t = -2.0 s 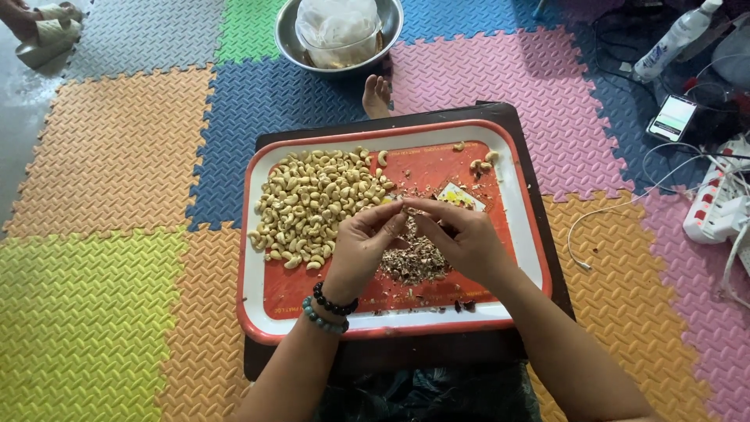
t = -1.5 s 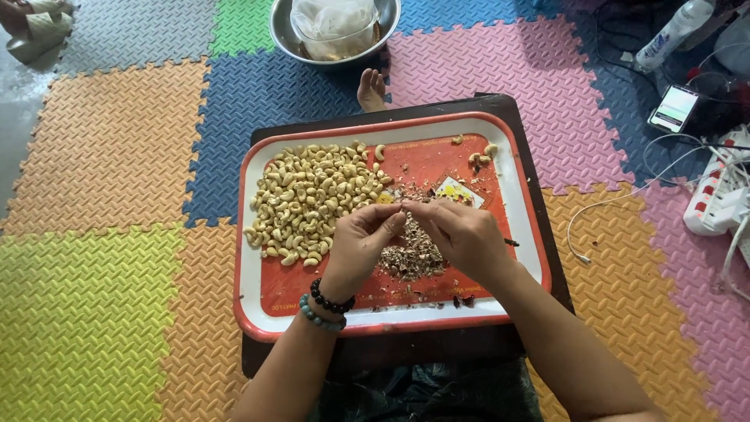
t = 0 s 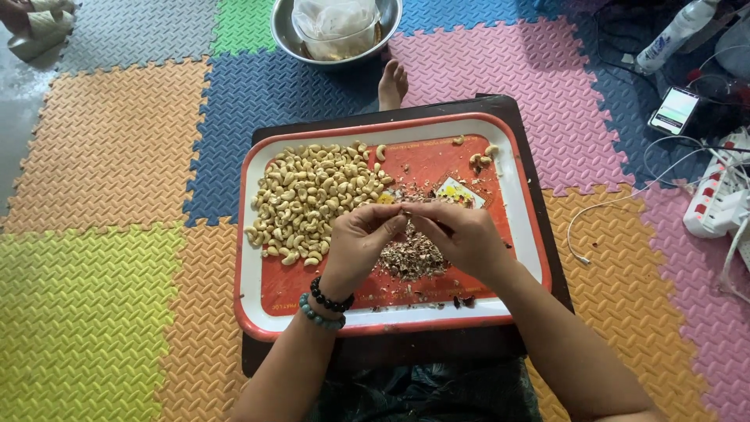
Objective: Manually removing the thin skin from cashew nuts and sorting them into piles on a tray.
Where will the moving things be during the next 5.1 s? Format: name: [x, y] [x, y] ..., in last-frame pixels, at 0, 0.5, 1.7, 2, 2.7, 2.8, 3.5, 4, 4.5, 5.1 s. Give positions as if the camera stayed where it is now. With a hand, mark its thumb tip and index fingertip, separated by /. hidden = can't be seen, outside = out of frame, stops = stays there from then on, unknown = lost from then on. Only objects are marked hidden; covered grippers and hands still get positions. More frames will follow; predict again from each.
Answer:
small dark peeling knife: [464, 230] [448, 225] [448, 224] [463, 231] [464, 230] [448, 224] [444, 223] [473, 172] [499, 153] [442, 193]
cashew nut piece: [458, 141] [458, 141] [458, 141] [458, 141] [458, 141] [458, 141] [458, 141] [459, 141] [459, 141] [403, 204]
left hand: [400, 219]/[400, 209] [403, 222]/[400, 210] [403, 219]/[398, 207] [405, 223]/[402, 213] [399, 218]/[399, 211] [404, 219]/[398, 206] [402, 218]/[397, 210] [371, 202]/[364, 186] [399, 229]/[400, 209] [397, 208]/[398, 192]
right hand: [415, 219]/[407, 208] [418, 221]/[407, 202] [417, 219]/[405, 201] [416, 215]/[404, 205] [418, 212]/[403, 200] [420, 208]/[405, 195] [416, 215]/[407, 203] [445, 178]/[451, 174] [459, 144]/[450, 126] [419, 193]/[414, 165]

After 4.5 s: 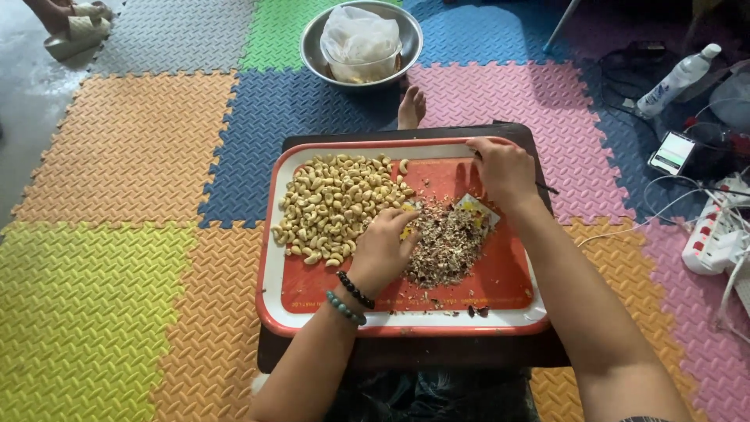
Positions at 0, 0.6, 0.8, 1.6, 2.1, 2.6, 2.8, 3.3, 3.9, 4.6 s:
small dark peeling knife: [513, 171] [465, 199] [473, 206] [463, 220] [478, 231] [534, 161] [536, 181] [464, 210] [462, 221] [477, 226]
cashew nut piece: [477, 157] [429, 205] [434, 203] [425, 203] [422, 206] hidden hidden hidden hidden hidden
cashew nut: [510, 165] [510, 165] [510, 165] [510, 165] [510, 165] [510, 165] [503, 162] [431, 198] [424, 203] [427, 206]
left hand: [418, 234]/[419, 216] [421, 211]/[422, 197] [422, 212]/[426, 204] [416, 208]/[423, 205] [412, 210]/[421, 212] [400, 194]/[393, 181] [408, 202]/[404, 187] [426, 212]/[425, 189] [416, 208]/[420, 195] [424, 214]/[428, 207]
right hand: [476, 160]/[469, 143] [444, 197]/[439, 172] [441, 216]/[444, 181] [440, 215]/[432, 195] [438, 217]/[429, 203] [519, 167]/[516, 139] [508, 174]/[503, 150] [432, 214]/[437, 175] [436, 210]/[426, 188] [438, 205]/[430, 194]

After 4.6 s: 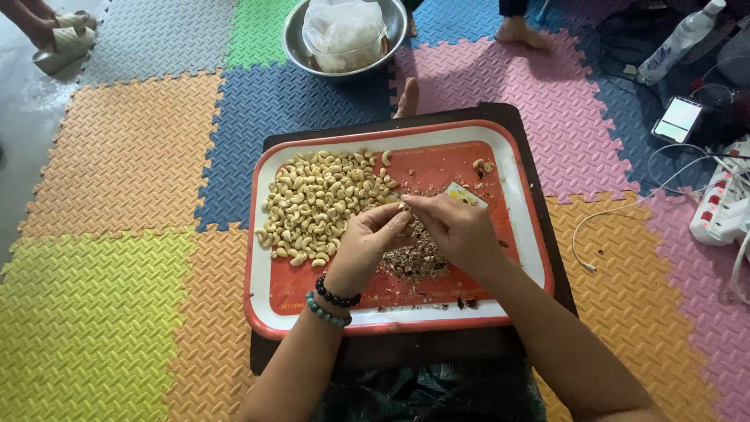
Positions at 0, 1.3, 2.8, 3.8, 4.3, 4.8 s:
small dark peeling knife: [457, 224] [466, 225] [461, 227] [448, 220] [443, 224] [445, 214]
left hand: [404, 214]/[409, 206] [393, 208]/[401, 203] [389, 206]/[397, 202] [403, 215]/[411, 212] [397, 212]/[406, 201] [348, 197]/[354, 191]
right hand: [416, 204]/[407, 193] [418, 214]/[401, 198] [415, 218]/[402, 202] [423, 217]/[408, 206] [419, 227]/[408, 210] [416, 210]/[403, 193]

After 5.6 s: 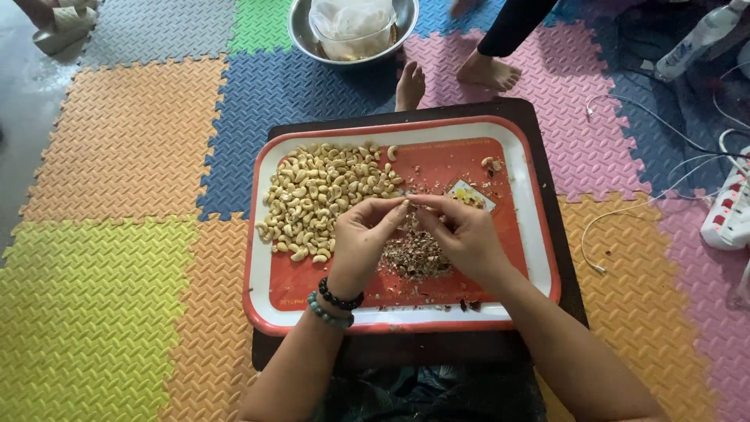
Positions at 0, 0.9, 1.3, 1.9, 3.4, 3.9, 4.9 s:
small dark peeling knife: [448, 219] [449, 218] [452, 220] [515, 151] [447, 221] stops
cashew nut: [486, 162] [486, 162] [486, 162] [486, 162] [403, 202] stops
left hand: [406, 208]/[404, 202] [405, 205]/[402, 201] [406, 205]/[402, 202] [360, 191]/[343, 175] [398, 205]/[401, 193] [401, 211]/[405, 197] [404, 209]/[406, 198]
right hand: [422, 213]/[411, 197] [421, 209]/[413, 200] [424, 205]/[414, 196] [497, 159]/[497, 114] [420, 213]/[409, 190] [419, 218]/[410, 199] [420, 218]/[410, 209]

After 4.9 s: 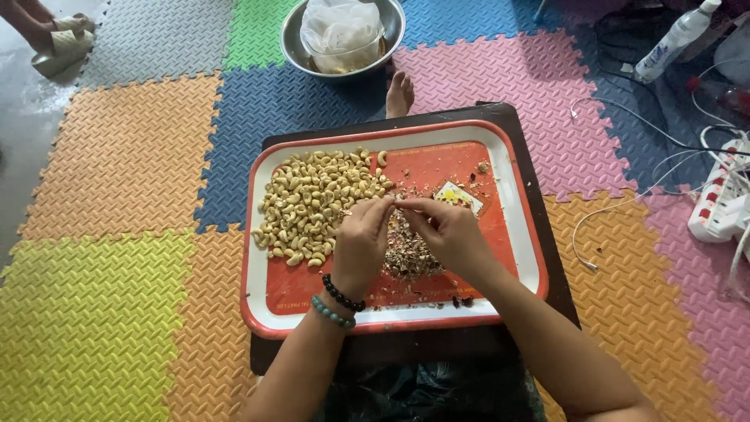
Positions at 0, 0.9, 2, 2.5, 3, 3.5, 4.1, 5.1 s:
small dark peeling knife: [436, 223] [435, 217] [432, 222] [460, 202] [509, 172] [436, 207] [440, 221] [442, 221]
cashew nut piece: [482, 168] [482, 168] [482, 168] [482, 168] [480, 168] [402, 209] stops
left hand: [393, 207]/[395, 197] [392, 207]/[392, 199] [392, 206]/[392, 199] [377, 200]/[371, 197] [387, 204]/[383, 191] [398, 214]/[399, 200] stops
right hand: [408, 214]/[398, 207] [408, 211]/[399, 198] [402, 210]/[395, 194] [431, 205]/[429, 180] [482, 173]/[477, 144] [406, 217]/[413, 168] [413, 216]/[404, 198] [417, 208]/[407, 200]

